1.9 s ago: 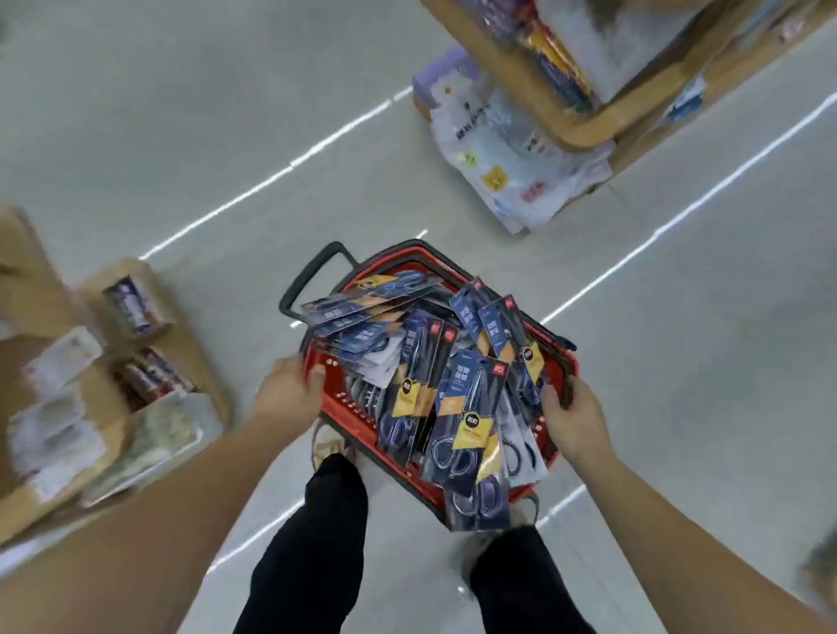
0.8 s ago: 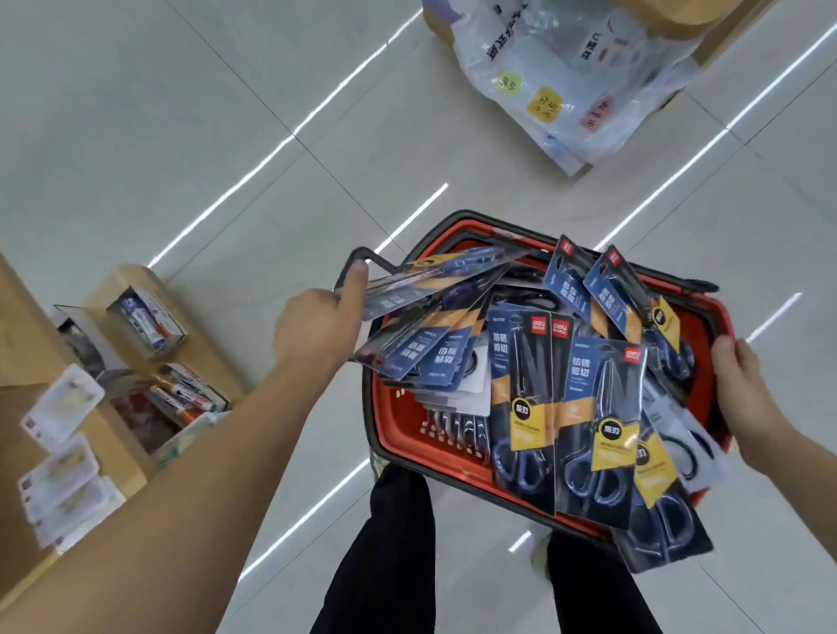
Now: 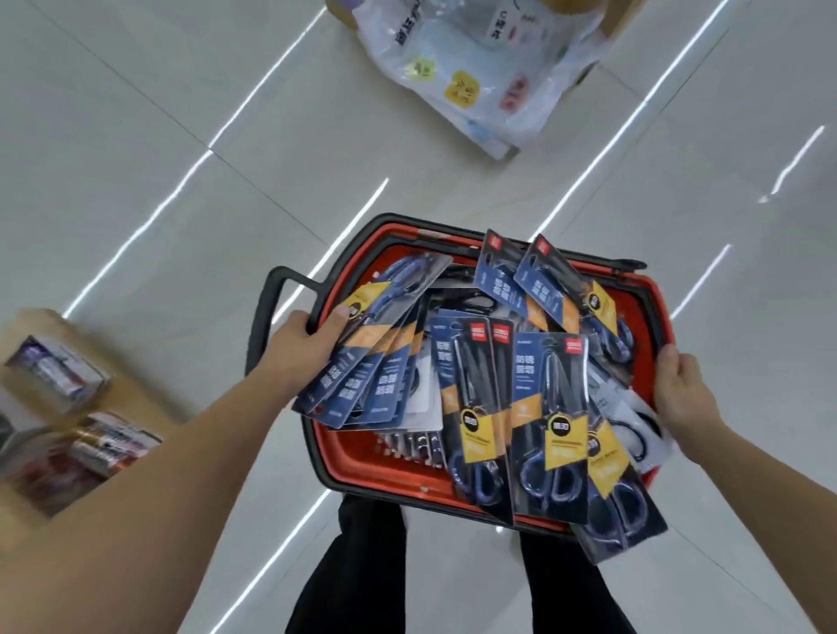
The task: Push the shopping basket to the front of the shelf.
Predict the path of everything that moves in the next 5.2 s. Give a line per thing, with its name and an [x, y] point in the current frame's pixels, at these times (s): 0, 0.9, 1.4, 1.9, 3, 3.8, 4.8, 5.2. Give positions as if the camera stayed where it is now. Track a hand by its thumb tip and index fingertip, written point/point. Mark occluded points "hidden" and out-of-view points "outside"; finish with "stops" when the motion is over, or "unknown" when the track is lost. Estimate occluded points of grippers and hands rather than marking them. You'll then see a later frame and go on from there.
red shopping basket: [484, 379] [487, 388] [670, 425] outside outside outside outside outside
scissors in black and blue packaging: [366, 324] outside stops
left hand: [337, 303]/[325, 330] [339, 306]/[330, 331] [468, 212]/[423, 210] unknown
right hand: [671, 343]/[663, 363] [679, 369]/[677, 379] outside unknown

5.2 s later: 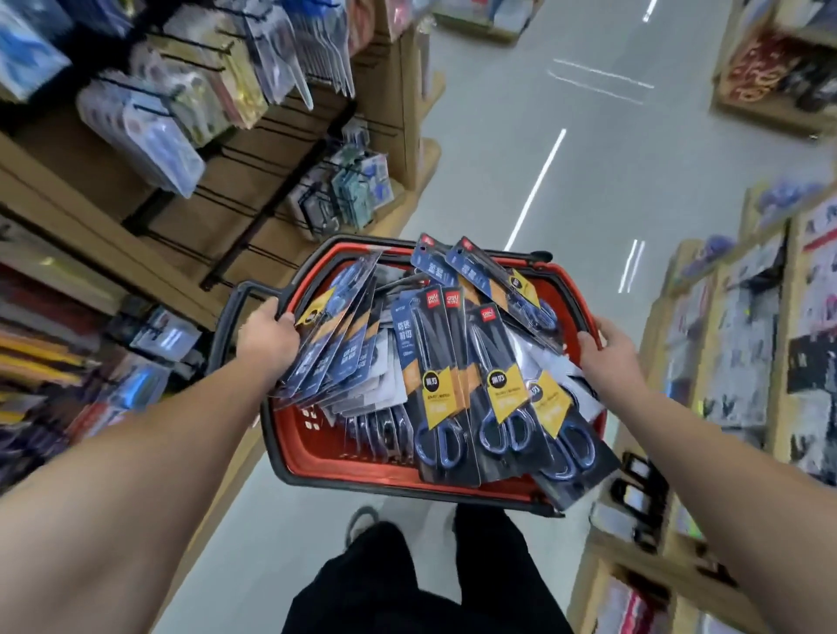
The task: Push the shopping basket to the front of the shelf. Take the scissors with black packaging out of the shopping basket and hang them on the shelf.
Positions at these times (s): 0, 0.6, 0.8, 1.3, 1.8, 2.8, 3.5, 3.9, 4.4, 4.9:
red shopping basket: [434, 375] [436, 249] [424, 222] [412, 246] [385, 307] [374, 322] stops
scissors in black and blue packaging: [435, 386] [435, 386] [435, 386] [435, 386] [435, 386] [435, 386] [435, 386] [380, 321] [379, 306] [375, 295]
scissors in black and blue packaging: [463, 379] [463, 379] [463, 379] [463, 379] [463, 379] [463, 379] [463, 379] [376, 308] [377, 320] [370, 313]
left hand: [289, 306]/[273, 296] [309, 256]/[292, 260] [308, 250]/[290, 256] [329, 315]/[319, 320] [326, 368]/[318, 373] [303, 378]/[305, 389] [356, 294]/[331, 301] [379, 296]/[344, 311] [371, 300]/[353, 297] [368, 289]/[334, 299]
right hand: [585, 325]/[579, 311] [514, 177]/[515, 176] [492, 154]/[492, 154] [432, 170]/[432, 168] [393, 242]/[396, 241] [359, 256]/[374, 252] [364, 264]/[371, 260] [380, 291]/[362, 279] [357, 297]/[354, 293] [353, 284]/[343, 281]

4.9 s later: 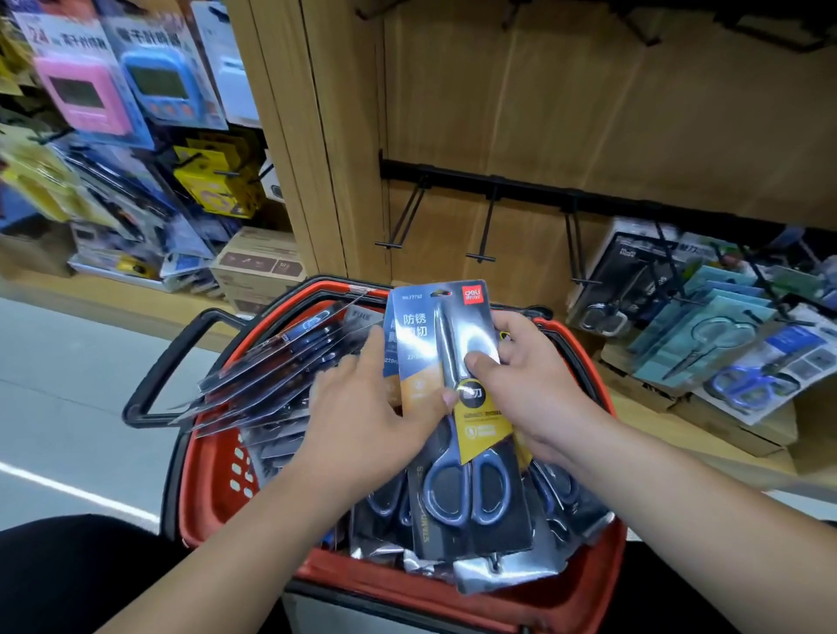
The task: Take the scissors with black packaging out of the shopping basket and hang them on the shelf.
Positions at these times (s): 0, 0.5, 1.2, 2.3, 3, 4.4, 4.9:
scissors in black and blue packaging: [458, 418] [452, 369] [494, 317] outside outside outside outside
scissors in black and blue packaging: [403, 418] [389, 375] [410, 300] outside outside outside outside
left hand: [456, 383]/[404, 313] [410, 352]/[380, 277] [405, 276]/[412, 272] outside outside outside outside
right hand: [471, 354]/[465, 324] [472, 309]/[472, 262] [515, 280]/[522, 231] outside outside outside outside

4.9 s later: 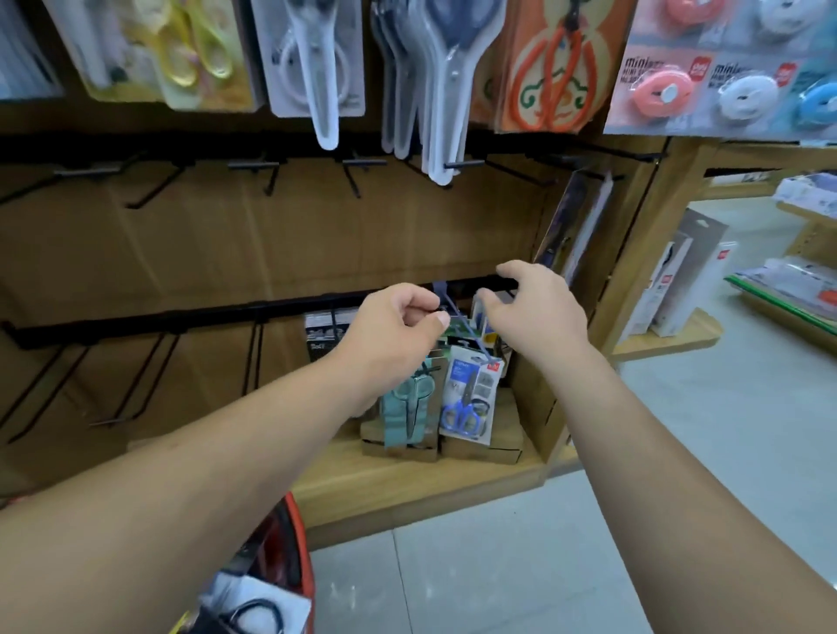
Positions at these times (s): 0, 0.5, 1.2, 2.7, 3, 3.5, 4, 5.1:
red shopping basket: [222, 575] [222, 575] outside outside stops
scissors in black and blue packaging: outside outside outside outside outside outside [179, 546] [126, 559]
scissors in black and blue packaging: hidden hidden [189, 511] [292, 473] [304, 497] [312, 503] [235, 443] [116, 410]
left hand: [440, 312]/[437, 303] [208, 487]/[213, 464] [172, 563]/[187, 544] [325, 554]/[262, 543] [315, 574]/[247, 553] [242, 543]/[218, 561] [161, 490]/[167, 471] [50, 586]/outside
right hand: [479, 284]/[494, 264] [240, 500]/[277, 505] [324, 521]/[341, 520] [334, 481]/[339, 452] [352, 510]/[350, 494] [312, 498]/[327, 461] [246, 433]/[252, 414] [179, 484]/[191, 407]

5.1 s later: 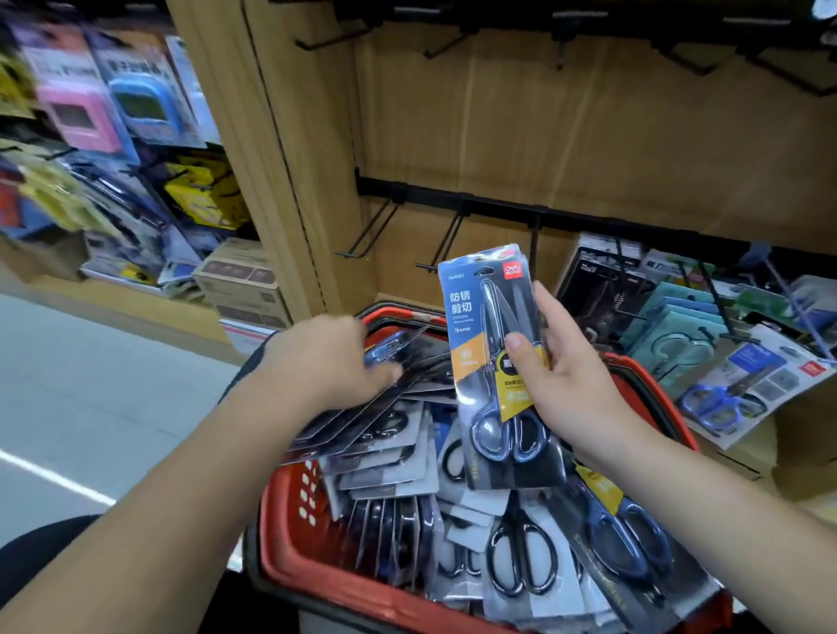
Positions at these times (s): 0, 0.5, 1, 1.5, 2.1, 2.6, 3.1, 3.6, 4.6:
scissors in black and blue packaging: [500, 373] [479, 398] [555, 359] [557, 348] [525, 334] [583, 237] outside outside hidden
scissors in black and blue packaging: [494, 255] [466, 279] [542, 244] [550, 228] [504, 212] [560, 215] outside outside outside
scissors in black and blue packaging: [373, 359] [371, 375] [438, 376] [449, 393] [412, 408] [559, 391] outside outside outside
left hand: [403, 365]/[357, 357] [360, 399]/[354, 390] [483, 435]/[455, 380] [442, 403]/[440, 297] [428, 288]/[419, 273] [527, 245]/[521, 261] outside outside outside
right hand: [512, 337]/[531, 277] [490, 354]/[509, 298] [561, 328]/[588, 268] [568, 326]/[599, 262] [536, 318]/[563, 249] [589, 296]/[604, 247] outside outside outside

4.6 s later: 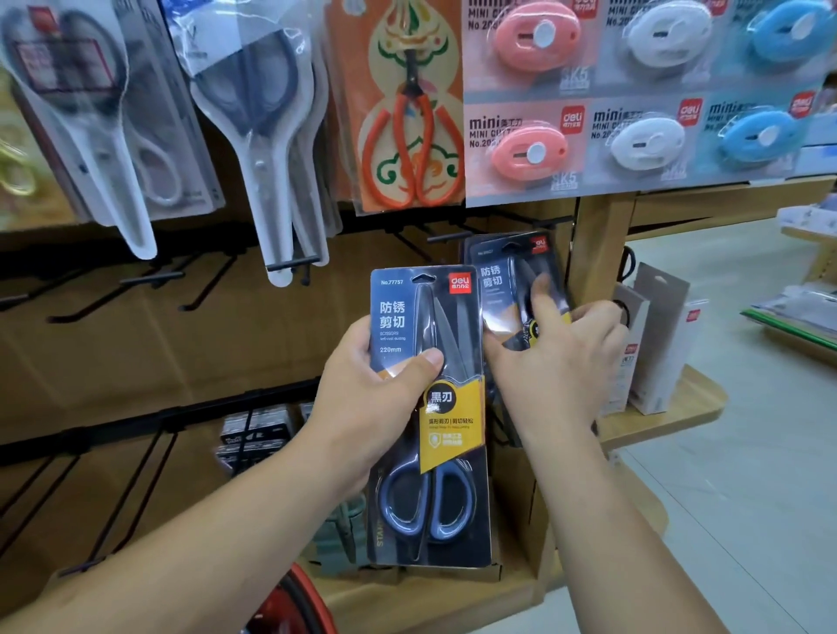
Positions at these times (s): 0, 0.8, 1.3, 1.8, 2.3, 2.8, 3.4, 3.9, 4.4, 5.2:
scissors in black and blue packaging: hidden [539, 359] [510, 332] [466, 324] [466, 324] [466, 324] [466, 324] [466, 324] [466, 324] hidden
scissors in black and blue packaging: [523, 327] [460, 321] [460, 321] [460, 321] [460, 321] [460, 321] [460, 321] [460, 321] [460, 321] hidden
scissors in black and blue packaging: [429, 416] [439, 411] [425, 427] [515, 382] [525, 361] [507, 331] [503, 311] [510, 307] [510, 307] hidden
left hand: [437, 354]/[423, 321] [454, 365]/[435, 318] [432, 361]/[398, 288] [515, 339]/[471, 265] [529, 310]/[465, 256] [459, 358]/[442, 307] [438, 403]/[427, 355] [344, 495]/[336, 432] outside outside
right hand: [488, 331]/[540, 285] [562, 289]/[578, 244] [547, 282]/[550, 253] [546, 289]/[550, 293] [560, 285]/[561, 287] [483, 334]/[526, 279] [478, 364]/[510, 314] [370, 422]/[396, 390] outside outside

